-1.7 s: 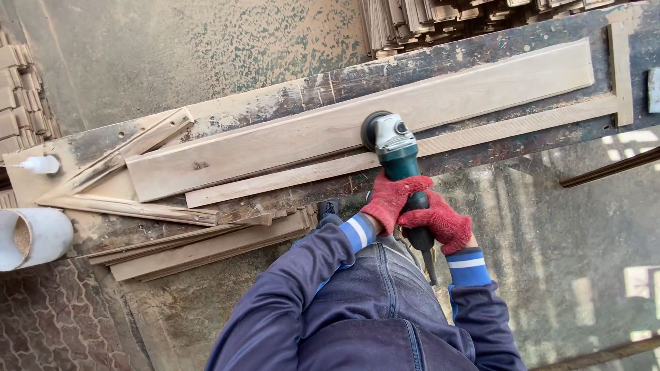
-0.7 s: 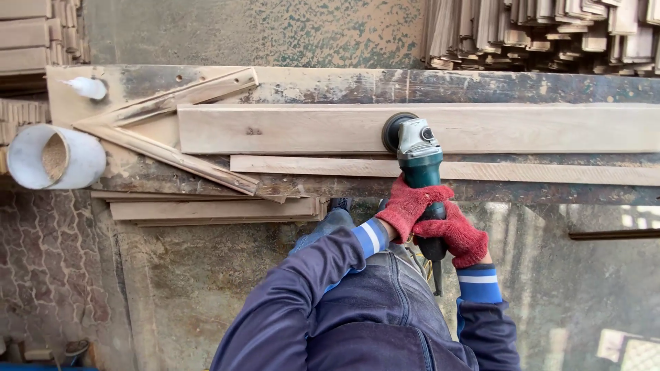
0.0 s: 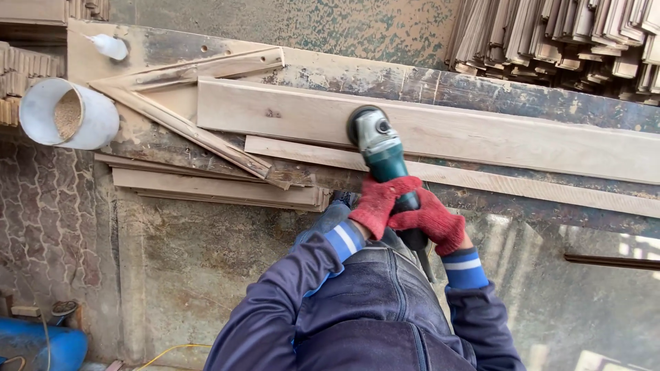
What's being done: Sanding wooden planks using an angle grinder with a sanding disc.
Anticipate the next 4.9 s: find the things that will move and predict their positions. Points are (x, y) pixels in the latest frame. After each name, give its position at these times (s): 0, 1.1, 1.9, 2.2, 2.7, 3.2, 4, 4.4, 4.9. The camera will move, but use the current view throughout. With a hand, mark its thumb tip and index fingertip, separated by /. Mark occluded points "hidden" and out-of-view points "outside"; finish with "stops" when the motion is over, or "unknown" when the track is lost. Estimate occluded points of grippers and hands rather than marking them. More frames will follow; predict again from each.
teal angle grinder with sanding disc: (388, 168) (343, 168) (399, 181) (401, 173) (438, 180) (465, 175) (524, 197) (427, 169) (476, 191)
left hand: (419, 177)/(398, 165) (372, 184)/(361, 172) (432, 204)/(413, 185) (430, 192)/(405, 176) (468, 205)/(452, 184) (497, 202)/(470, 182) (542, 219)/(522, 198) (458, 192)/(439, 178) (502, 217)/(479, 198)
right hand: (383, 228)/(390, 201) (341, 232)/(346, 205) (387, 242)/(394, 217) (395, 232)/(404, 203) (426, 238)/(435, 212) (444, 226)/(452, 206) (492, 241)/(500, 226) (418, 226)/(425, 202) (449, 241)/(458, 225)

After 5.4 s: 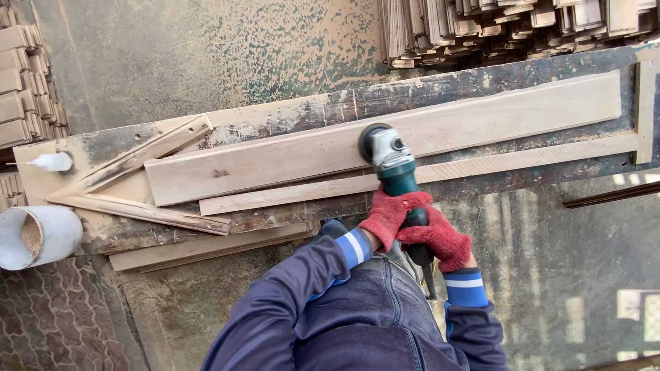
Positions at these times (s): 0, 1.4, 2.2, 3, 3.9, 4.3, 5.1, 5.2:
teal angle grinder with sanding disc: (398, 180) (353, 177) (401, 171) (413, 168) (308, 191) (348, 178) (346, 184) (363, 178)
left hand: (434, 196)/(413, 183) (385, 181)/(362, 179) (428, 191)/(412, 175) (440, 183)/(422, 166) (343, 191)/(327, 189) (375, 186)/(361, 177) (379, 191)/(360, 180) (394, 188)/(377, 177)
right hand: (394, 239)/(402, 218) (362, 232)/(362, 202) (392, 234)/(400, 214) (403, 227)/(410, 206) (317, 246)/(319, 214) (352, 235)/(357, 212) (356, 237)/(360, 212) (366, 232)/(373, 210)

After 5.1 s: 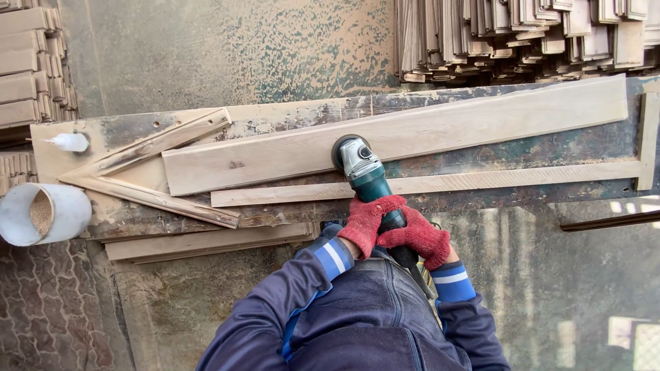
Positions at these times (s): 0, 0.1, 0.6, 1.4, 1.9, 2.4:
teal angle grinder with sanding disc: (371, 189) (389, 185) (387, 180) (477, 263) (629, 278) outside
left hand: (404, 199)/(384, 187) (421, 198)/(402, 185) (418, 195)/(400, 182) (486, 307)/(524, 265) (645, 312)/(645, 290) (641, 251)/(635, 213)
right hand: (377, 243)/(381, 218) (388, 239)/(395, 218) (384, 236)/(389, 214) (430, 336)/(434, 276) (562, 320)/(605, 301) outside

